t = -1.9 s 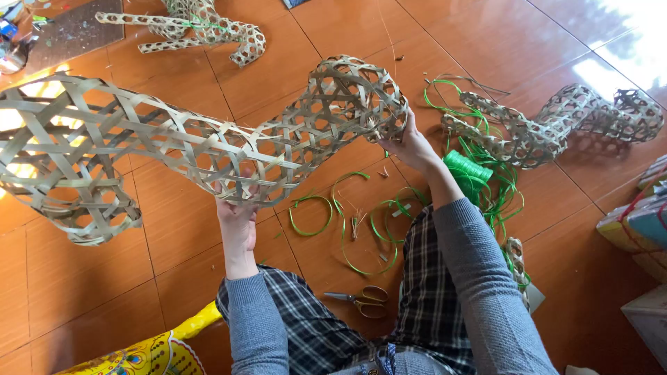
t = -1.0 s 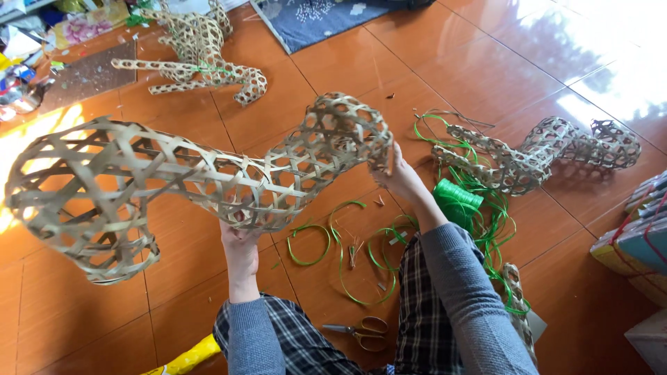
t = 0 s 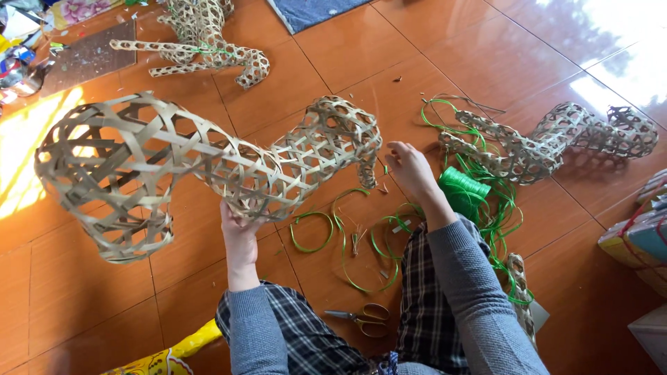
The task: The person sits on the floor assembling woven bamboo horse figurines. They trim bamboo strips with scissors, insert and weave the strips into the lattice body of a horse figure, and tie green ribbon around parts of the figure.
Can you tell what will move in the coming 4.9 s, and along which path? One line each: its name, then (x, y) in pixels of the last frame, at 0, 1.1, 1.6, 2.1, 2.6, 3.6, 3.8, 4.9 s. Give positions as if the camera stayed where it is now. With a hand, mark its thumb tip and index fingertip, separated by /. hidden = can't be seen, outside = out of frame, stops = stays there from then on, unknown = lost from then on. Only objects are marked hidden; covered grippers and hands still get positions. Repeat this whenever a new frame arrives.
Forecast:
large woven bamboo horse body: (261, 182) (269, 182) (292, 191) (293, 185) (228, 184) (282, 183) (289, 185) (209, 176)
left hand: (271, 213)/(232, 183) (273, 212)/(240, 185) (288, 224)/(258, 194) (296, 225)/(267, 189) (237, 219)/(204, 206) (295, 213)/(259, 209) (299, 213)/(272, 217) (178, 212)/(198, 205)
right hand: (387, 157)/(387, 145) (400, 138)/(397, 149) (393, 169)/(393, 172) (415, 166)/(415, 166) (476, 164)/(479, 161) (451, 245)/(445, 249) (461, 295)/(462, 295) (365, 315)/(362, 310)

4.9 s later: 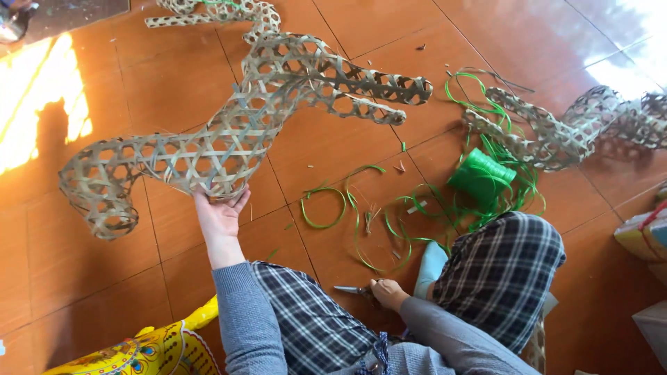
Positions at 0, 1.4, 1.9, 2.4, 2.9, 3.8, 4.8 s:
large woven bamboo horse body: (231, 144) (248, 135) (244, 147) (243, 156) (243, 160) (248, 160) (250, 161)
scissors with brass-coloured handles: (365, 292) (450, 121) (446, 135) (442, 145) (426, 175) (427, 157) (430, 174)
left hand: (200, 183)/(219, 175) (212, 173)/(223, 180) (210, 173)/(219, 186) (218, 178)/(221, 183) (215, 170)/(221, 183) (220, 169)/(229, 182) (227, 168)/(223, 180)
right hand: (378, 292)/(375, 287) (435, 137)/(448, 122) (450, 146)/(448, 144) (443, 155)/(445, 151) (429, 183)/(429, 176) (435, 167)/(431, 162) (434, 178)/(432, 175)

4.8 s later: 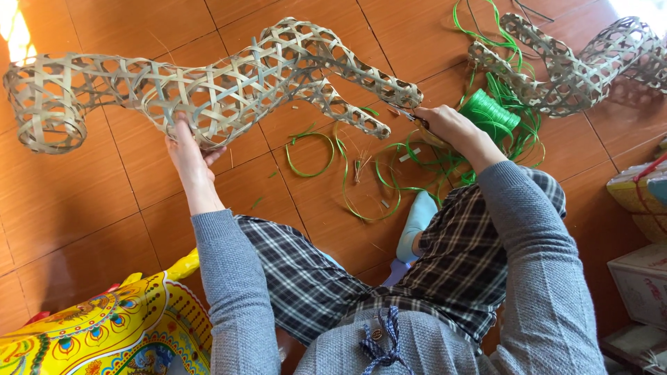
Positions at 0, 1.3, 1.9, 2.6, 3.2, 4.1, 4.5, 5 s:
large woven bamboo horse body: (208, 101) (225, 98) (223, 97) (243, 93) (266, 92) (247, 74) (255, 85) (288, 66)
scissors with brass-coloured handles: (417, 119) (370, 114) (343, 194) (381, 92) (372, 108) (311, 189) (374, 176) (403, 161)
loose green ribbon scraps: (349, 165) (349, 165) (349, 165) (349, 165) (349, 165) (349, 165) (392, 147) (429, 159)
left hand: (179, 110)/(181, 123) (216, 116)/(202, 117) (224, 111)/(208, 114) (242, 127)/(223, 114) (260, 125)/(244, 111) (285, 126)/(259, 113) (287, 122)/(243, 113) (324, 87)/(287, 69)
right hand: (420, 123)/(419, 120) (364, 120)/(371, 118) (349, 204)/(348, 193) (387, 108)/(390, 87) (382, 117)/(379, 103) (309, 199)/(314, 188) (385, 164)/(394, 159) (351, 129)/(346, 126)

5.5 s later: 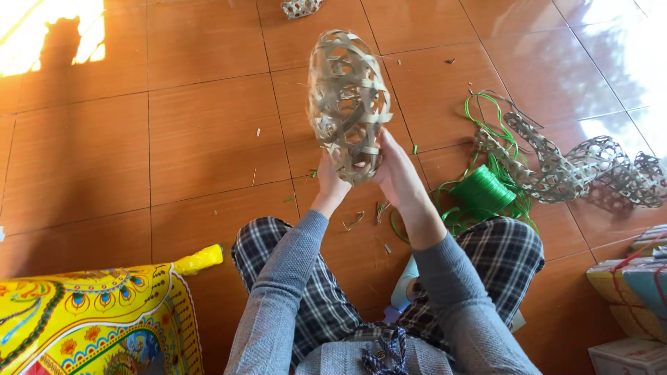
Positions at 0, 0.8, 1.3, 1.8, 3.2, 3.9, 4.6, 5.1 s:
large woven bamboo horse body: (346, 109) (354, 91) (335, 116) (340, 126) (284, 105) (276, 101) (282, 109) (310, 118)
narrow woven bamboo tube with loose strip ends: hidden hidden hidden (495, 327) (573, 256) (599, 187) (463, 189) (394, 187)
left hand: (359, 154)/(339, 140) (355, 153)/(338, 139) (332, 148)/(306, 125) (322, 154)/(307, 128) (277, 127)/(261, 123) (268, 127)/(256, 132) (278, 130)/(273, 135) (322, 141)/(319, 151)
right hand: (382, 131)/(364, 114) (377, 105)/(362, 101) (488, 175)/(498, 147) (510, 318)/(506, 325) (569, 265)/(572, 264) (587, 207)/(611, 197) (466, 185)/(457, 178) (390, 188)/(380, 187)

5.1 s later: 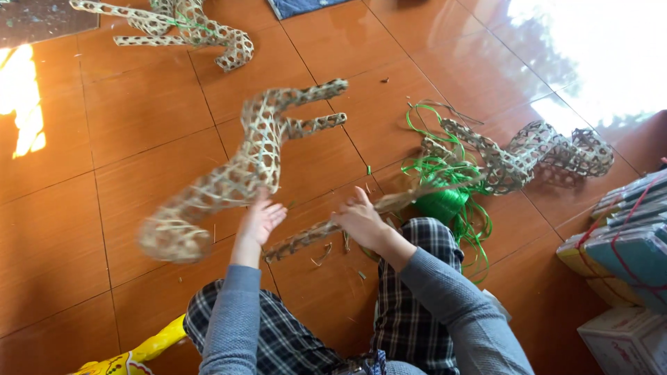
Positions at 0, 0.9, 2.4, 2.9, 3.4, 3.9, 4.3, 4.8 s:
large woven bamboo horse body: (250, 172) (279, 200) stops
narrow woven bamboo tube with loose strip ends: (349, 219) (306, 200) (308, 186) (313, 217) (323, 210) (316, 218) stops
left hand: (266, 192)/(270, 200) (289, 164)/(291, 170) (318, 193)/(313, 182) (328, 195)/(323, 195) (335, 207)/(333, 211) (331, 208)/(330, 202) (331, 206)/(323, 192) (328, 208)/(323, 201)
right hand: (343, 222)/(334, 223) (304, 226)/(309, 192) (335, 180)/(333, 169) (335, 182)/(332, 192) (336, 184)/(334, 192) (330, 202)/(328, 192) (330, 190)/(335, 188) (320, 201)/(323, 191)

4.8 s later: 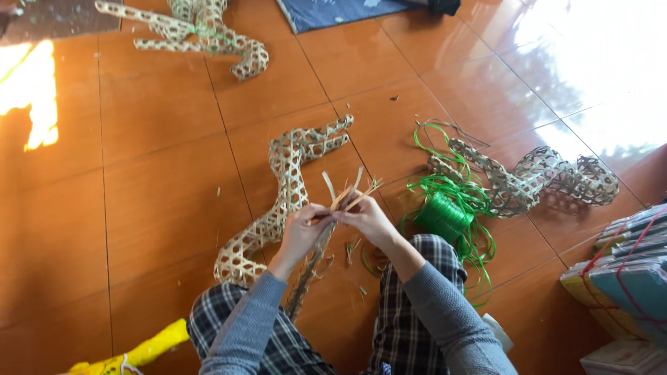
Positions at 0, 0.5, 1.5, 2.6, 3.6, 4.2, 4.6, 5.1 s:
narrow woven bamboo tube with loose strip ends: (325, 231) (323, 238) (331, 235) (352, 222) (360, 236) (352, 234) stops
left hand: (337, 221)/(333, 214) (330, 223)/(327, 220) (334, 222)/(343, 228) (351, 230)/(355, 228) (345, 230)/(346, 209) (359, 237)/(362, 237) (361, 236)/(361, 244) (356, 236)/(361, 237)
right hand: (329, 214)/(333, 204) (323, 221)/(329, 217) (335, 204)/(339, 214) (373, 175)/(355, 182) (387, 173)/(371, 183) (371, 183)/(352, 195) stops

